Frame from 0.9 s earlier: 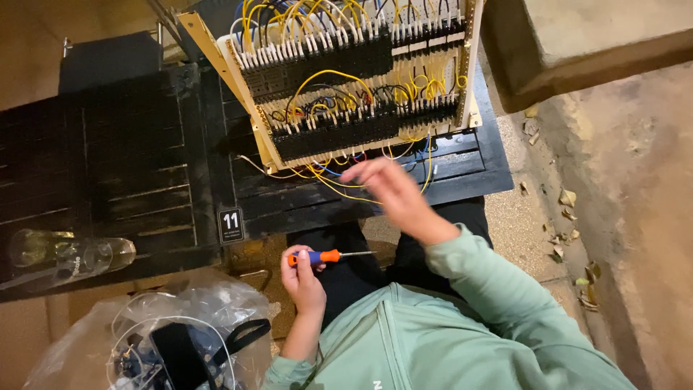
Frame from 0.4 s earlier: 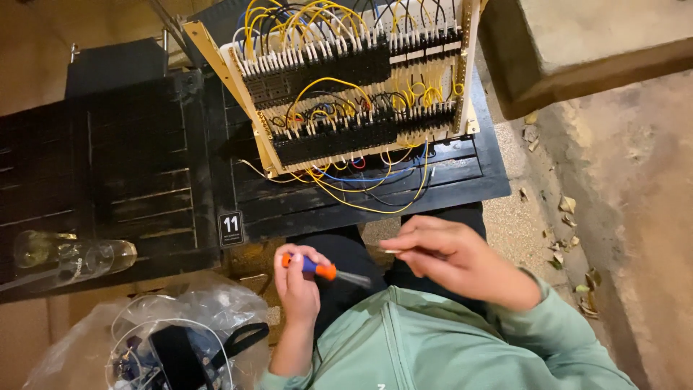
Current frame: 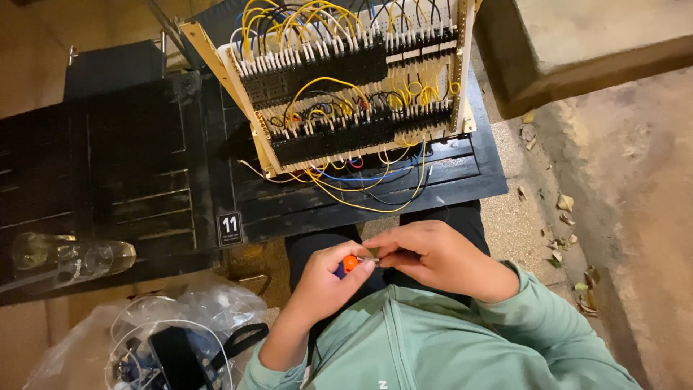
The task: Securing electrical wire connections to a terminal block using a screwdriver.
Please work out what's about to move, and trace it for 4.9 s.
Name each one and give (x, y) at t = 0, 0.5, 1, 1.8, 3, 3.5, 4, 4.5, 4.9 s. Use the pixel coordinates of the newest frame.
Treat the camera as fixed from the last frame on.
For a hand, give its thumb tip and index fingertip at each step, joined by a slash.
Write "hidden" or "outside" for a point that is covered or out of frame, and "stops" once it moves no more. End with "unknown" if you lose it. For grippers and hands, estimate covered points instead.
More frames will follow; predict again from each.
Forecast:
orange and blue screwdriver: (345, 268) (333, 275) (354, 269) (249, 185) (258, 178) (260, 177) (261, 179) (264, 181) (272, 180)
short black jumper wire: (376, 260) (406, 216) (365, 207) (303, 102) (268, 127) (266, 124) (266, 117) stops
left hand: (367, 267)/(369, 265) (313, 234)/(322, 238) (346, 236)/(351, 227) (260, 205)/(248, 204) (278, 193)/(245, 167) (268, 194)/(244, 171) (271, 198)/(240, 170) (275, 198)/(249, 175) (288, 198)/(262, 176)
right hand: (392, 268)/(369, 244) (419, 212)/(412, 215) (343, 237)/(344, 227) (286, 136)/(287, 119) (270, 134)/(271, 125) (275, 126)/(269, 120) (272, 128)/(267, 115) (273, 130)/(271, 117) (275, 133)/(271, 119)

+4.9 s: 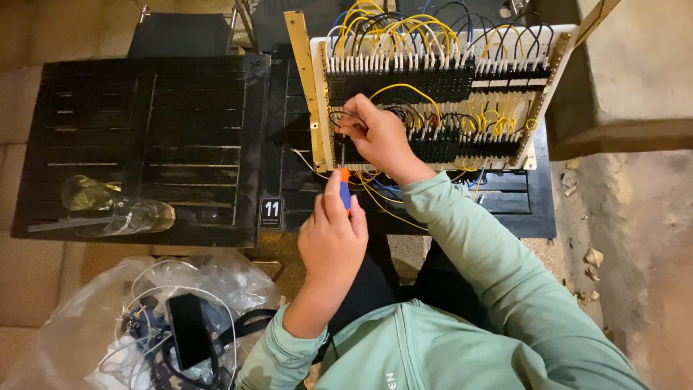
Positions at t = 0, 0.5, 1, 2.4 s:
short black jumper wire: (344, 114) (335, 128) (342, 135) (339, 135)
right hand: (344, 130)/(346, 117) (342, 128)/(339, 123) (350, 129)/(342, 128) (345, 134)/(346, 131)

